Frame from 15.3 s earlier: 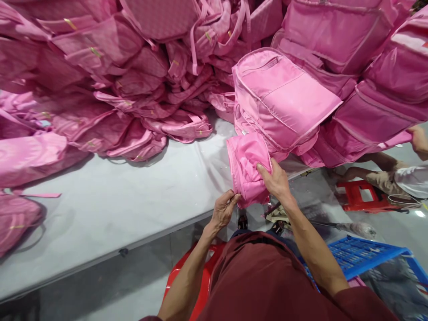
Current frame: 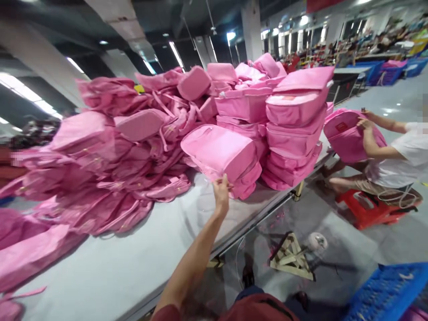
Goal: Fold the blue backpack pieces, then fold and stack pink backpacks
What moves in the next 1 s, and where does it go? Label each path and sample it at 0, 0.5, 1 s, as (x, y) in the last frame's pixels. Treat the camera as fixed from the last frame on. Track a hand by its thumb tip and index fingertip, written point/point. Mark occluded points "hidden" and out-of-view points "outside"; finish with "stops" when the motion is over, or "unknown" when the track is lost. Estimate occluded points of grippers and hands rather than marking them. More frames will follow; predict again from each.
pink backpack with zippered flat panel: (219, 152) (213, 159) (191, 211)
left hand: (227, 173)/(224, 179) (200, 164)/(194, 164) (167, 240)/(166, 227)

